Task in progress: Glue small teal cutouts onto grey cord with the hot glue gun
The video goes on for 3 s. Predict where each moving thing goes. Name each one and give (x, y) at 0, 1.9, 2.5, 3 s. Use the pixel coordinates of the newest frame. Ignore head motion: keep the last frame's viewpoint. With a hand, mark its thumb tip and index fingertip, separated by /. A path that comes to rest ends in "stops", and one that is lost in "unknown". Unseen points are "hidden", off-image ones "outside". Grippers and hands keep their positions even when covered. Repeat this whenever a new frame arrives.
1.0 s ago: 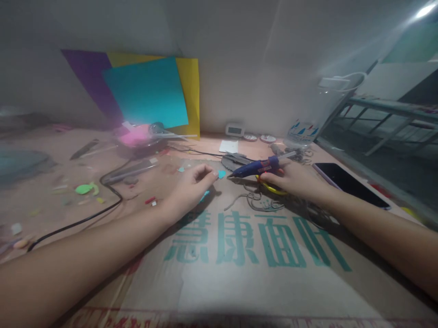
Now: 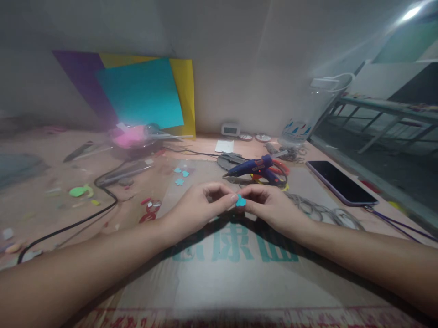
blue hot glue gun: (256, 167) (256, 166) (269, 153) (269, 177)
small teal cutout: (241, 201) (222, 180) (221, 180) (217, 177)
left hand: (239, 196)/(235, 206) (220, 178)/(213, 185) (218, 178)/(211, 186) (213, 176)/(209, 184)
right hand: (234, 204)/(233, 203) (268, 174)/(265, 167) (264, 164)/(266, 163) (255, 181)/(254, 181)

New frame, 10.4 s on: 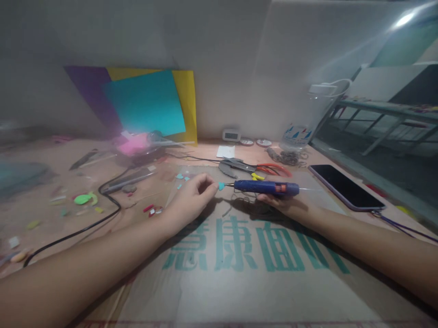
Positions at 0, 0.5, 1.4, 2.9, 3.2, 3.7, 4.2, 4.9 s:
blue hot glue gun: (268, 188) (267, 190) (280, 137) (238, 142) stops
grey cord: (246, 201) (246, 201) (246, 201) (246, 201) (246, 201) (239, 204) (232, 206) (238, 196)

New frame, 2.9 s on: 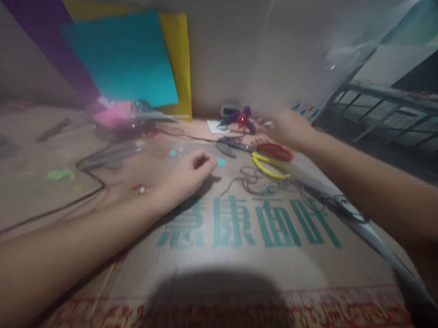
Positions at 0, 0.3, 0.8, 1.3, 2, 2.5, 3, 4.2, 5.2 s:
small teal cutout: (222, 162) (220, 164) (219, 163) (220, 164) (220, 165) (227, 173) (228, 178) (223, 168) (226, 174)
grey cord: (255, 185) (255, 185) (242, 186) (230, 188) (238, 178) (237, 172) (234, 181) stops
left hand: (217, 165)/(212, 174) (217, 163)/(213, 172) (216, 162)/(214, 170) (215, 162)/(211, 170) (220, 162)/(216, 169) (227, 172)/(231, 177) (229, 176)/(222, 182) (223, 166)/(217, 173) (224, 171)/(220, 181)
right hand: (253, 131)/(257, 130) (241, 187)/(237, 186) (229, 189)/(225, 191) (238, 174)/(233, 167) (247, 164)/(238, 165) (249, 164)/(239, 157) (234, 174)/(227, 166) (239, 171)/(235, 174) (235, 172)/(233, 172)

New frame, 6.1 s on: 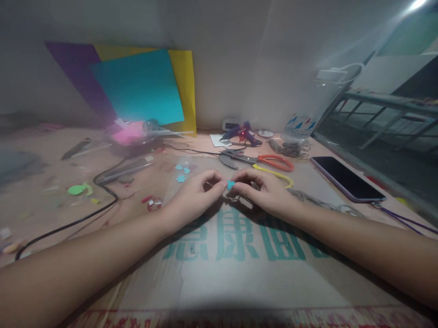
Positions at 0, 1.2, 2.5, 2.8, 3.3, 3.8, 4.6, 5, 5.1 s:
grey cord: (235, 197) (237, 197) (237, 185) (237, 185) (235, 181) (239, 194) stops
left hand: (227, 182)/(224, 191) (231, 190)/(234, 184) (230, 190)/(229, 185) (231, 186)/(233, 182) (229, 181)/(229, 177) (225, 189)/(233, 184) (226, 179)/(220, 183) (224, 171)/(220, 178) (225, 174)/(218, 179)
right hand: (233, 185)/(231, 186) (232, 187)/(232, 190) (234, 183)/(233, 188) (235, 181)/(236, 187) (239, 177)/(230, 189) (230, 192)/(234, 188) (232, 189)/(236, 187) stops

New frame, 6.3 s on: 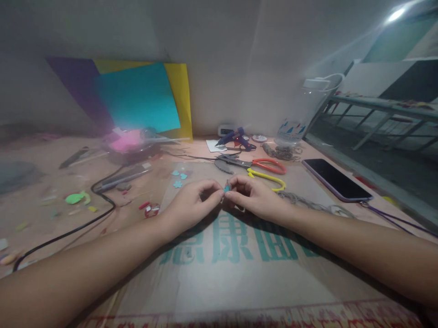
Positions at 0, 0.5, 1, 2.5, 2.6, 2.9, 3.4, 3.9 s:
small teal cutout: (227, 190) (222, 186) (219, 182) (224, 188) (225, 189) (226, 188) (222, 185) (224, 189)
grey cord: (235, 202) (230, 187) (230, 186) (230, 196) (230, 197) (230, 197) (231, 188) (231, 191)
left hand: (223, 192)/(222, 202) (219, 188)/(217, 199) (215, 185)/(215, 194) (219, 191)/(217, 201) (220, 193)/(217, 202) (223, 192)/(220, 199) (220, 186)/(216, 197) (221, 191)/(219, 199)
right hand: (224, 197)/(228, 193) (231, 181)/(234, 188) (240, 180)/(237, 174) (227, 190)/(225, 192) (228, 190)/(227, 192) (229, 189)/(227, 192) (233, 180)/(234, 183) (232, 190)/(228, 189)

